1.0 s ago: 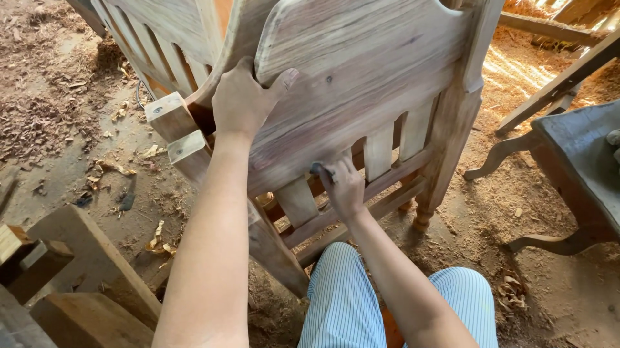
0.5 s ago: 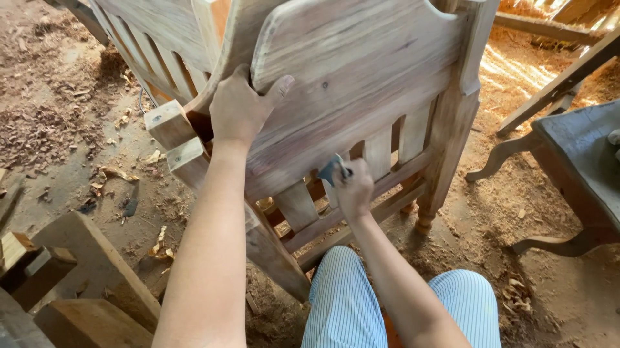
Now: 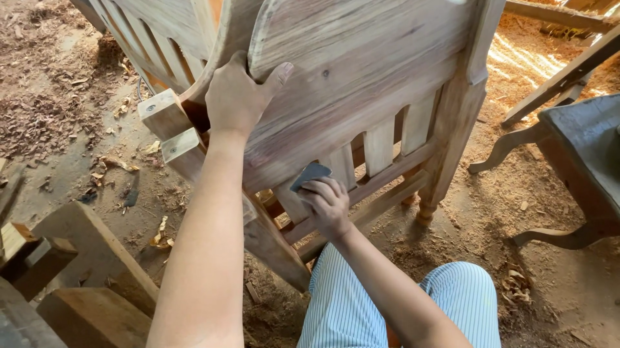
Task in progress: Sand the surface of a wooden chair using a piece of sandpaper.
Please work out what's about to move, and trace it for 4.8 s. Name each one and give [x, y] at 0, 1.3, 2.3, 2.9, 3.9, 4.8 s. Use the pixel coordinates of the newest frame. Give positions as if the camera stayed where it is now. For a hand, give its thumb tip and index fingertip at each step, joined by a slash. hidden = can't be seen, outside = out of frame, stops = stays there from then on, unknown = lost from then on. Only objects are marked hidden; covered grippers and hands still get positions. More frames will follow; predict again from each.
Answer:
folded dark gray sandpaper: [310, 176] [300, 188] [303, 209] [311, 210] [275, 175] [261, 187]
right hand: [297, 193]/[299, 190] [280, 228]/[285, 196] [298, 219]/[304, 198] [314, 212]/[321, 201] [268, 175]/[275, 175] [257, 182]/[260, 187]

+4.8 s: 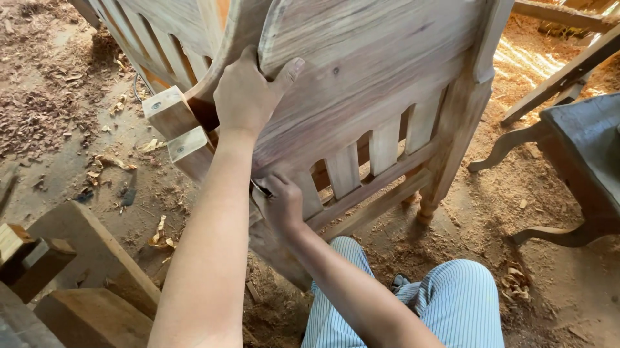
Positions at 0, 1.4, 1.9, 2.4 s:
folded dark gray sandpaper: [261, 189] [302, 157] [407, 105] [407, 110]
right hand: [256, 183]/[259, 188] [298, 149]/[302, 157] [407, 96]/[411, 94] [408, 96]/[412, 98]

